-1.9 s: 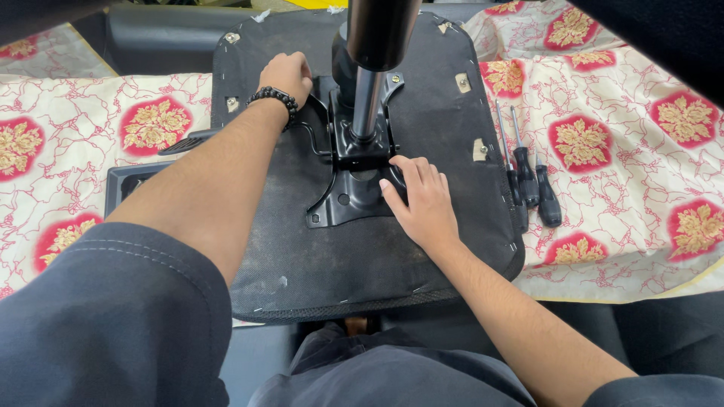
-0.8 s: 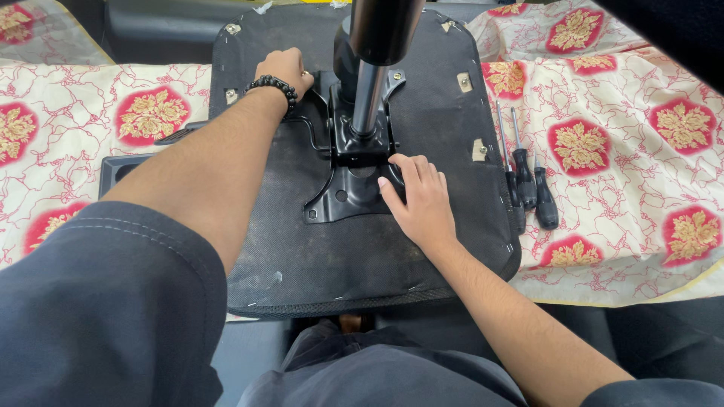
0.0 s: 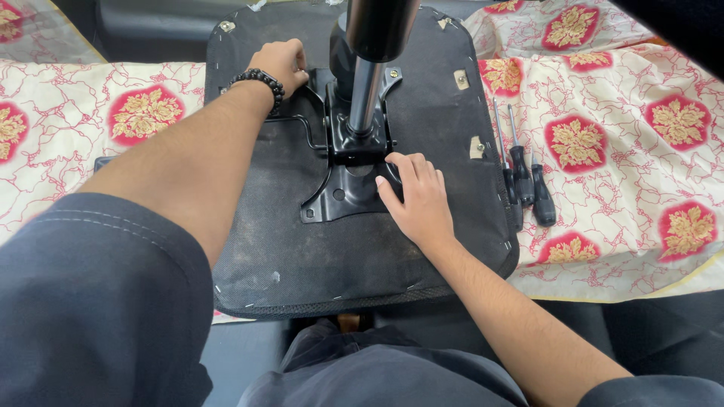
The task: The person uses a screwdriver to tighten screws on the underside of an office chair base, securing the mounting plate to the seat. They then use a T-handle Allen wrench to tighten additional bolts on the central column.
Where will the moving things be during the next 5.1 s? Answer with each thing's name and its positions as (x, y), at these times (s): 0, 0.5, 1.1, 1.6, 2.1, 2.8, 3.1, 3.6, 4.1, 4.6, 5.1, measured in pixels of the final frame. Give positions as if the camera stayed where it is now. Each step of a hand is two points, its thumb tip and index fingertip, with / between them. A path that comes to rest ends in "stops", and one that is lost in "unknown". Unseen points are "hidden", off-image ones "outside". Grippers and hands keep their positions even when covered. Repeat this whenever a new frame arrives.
left hand: (306, 76)/(298, 66) (308, 71)/(290, 71) (306, 70)/(299, 64) (309, 70)/(294, 63) (309, 71)/(288, 68) (306, 73)/(296, 64) (308, 68)/(292, 62) (312, 66)/(296, 66) (305, 75)/(299, 66) (303, 56)/(289, 63) (309, 63)/(295, 63)

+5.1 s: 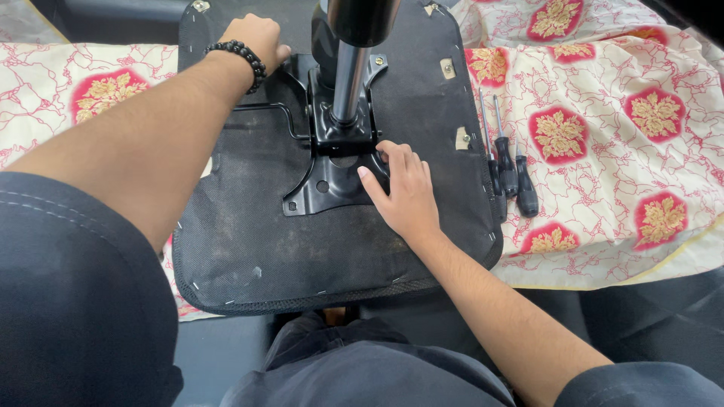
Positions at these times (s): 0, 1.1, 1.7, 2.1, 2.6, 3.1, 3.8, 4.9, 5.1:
right hand: (364, 173)/(381, 149) (364, 176)/(381, 152) (366, 176)/(382, 153) (365, 177)/(381, 154) (360, 184)/(379, 152) stops

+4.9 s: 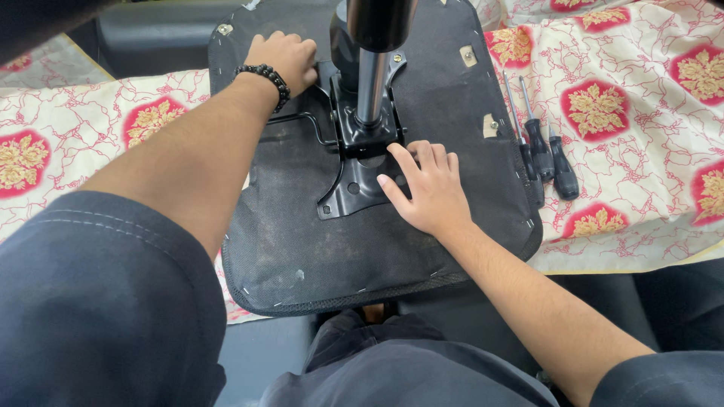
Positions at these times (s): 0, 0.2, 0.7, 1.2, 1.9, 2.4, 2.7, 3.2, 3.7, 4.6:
small metal Allen wrench: hidden hidden (290, 63) (296, 63) (305, 64) (302, 65) (300, 65) (301, 63) (301, 60) (306, 66)
left hand: (310, 65)/(301, 56) (311, 62)/(299, 55) (293, 50)/(284, 51) (305, 60)/(294, 59) (301, 69)/(295, 61) (307, 49)/(283, 60) (297, 67)/(295, 60) (304, 59)/(297, 57) (300, 71)/(298, 60) (304, 65)/(301, 61)

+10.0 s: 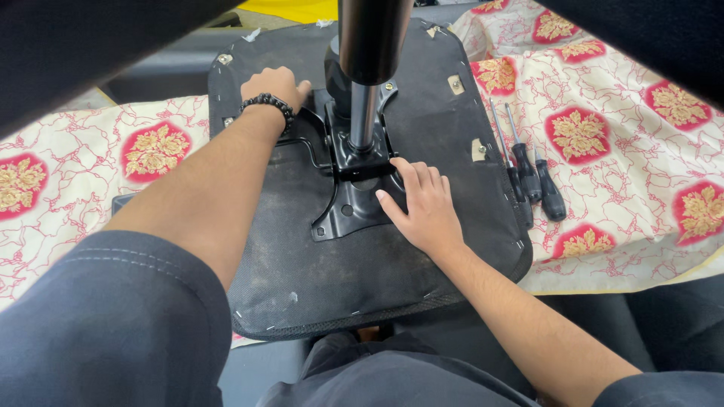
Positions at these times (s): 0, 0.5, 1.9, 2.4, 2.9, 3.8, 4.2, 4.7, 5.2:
long black-handled screwdriver: (511, 171) (511, 171) (511, 171) (511, 171) (511, 171) (511, 171) (511, 171) (529, 187) (559, 161)
small metal Allen wrench: hidden (301, 89) (129, 226) (140, 230) hidden hidden hidden hidden hidden
left hand: (304, 84)/(287, 84) (300, 94)/(298, 90) (125, 224)/(127, 225) (149, 229)/(142, 226) (378, 300)/(353, 248) (372, 332)/(387, 265) (387, 333)/(386, 266) (353, 266)/(355, 253) (395, 252)/(396, 241)
right hand: (382, 195)/(396, 160) (336, 168)/(379, 109) (341, 157)/(386, 114) (359, 170)/(389, 115) (489, 189)/(520, 170) (475, 176)/(526, 159) (526, 173)/(538, 167) (521, 191)/(540, 187) (546, 160)/(561, 161)

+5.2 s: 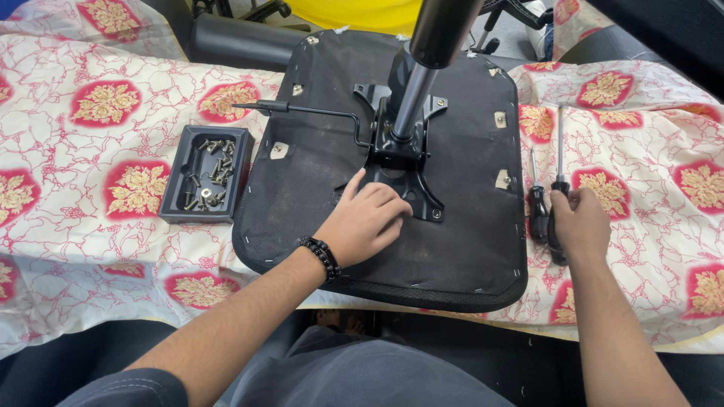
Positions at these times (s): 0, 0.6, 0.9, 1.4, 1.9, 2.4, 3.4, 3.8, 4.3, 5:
long black-handled screwdriver: (560, 185) (523, 145) (525, 146) (513, 148) (502, 142) (498, 133) (532, 131) (540, 146) (543, 122) (546, 95)
left hand: (397, 221)/(401, 212) (391, 117)/(389, 123) (397, 86)/(407, 88) (406, 94)/(421, 102) (430, 83)/(439, 112) (420, 94)/(428, 103) (477, 161)/(473, 156) (493, 146)/(495, 141) (484, 144)/(492, 124) (373, 154)/(371, 145)
right hand: (552, 194)/(566, 200) (553, 181)/(550, 165) (570, 174)/(562, 164) (570, 171)/(559, 166) (568, 156)/(560, 164) (579, 135)/(552, 151) (593, 121)/(573, 133) (599, 134)/(576, 142) (508, 121)/(495, 123) (479, 101)/(495, 97)

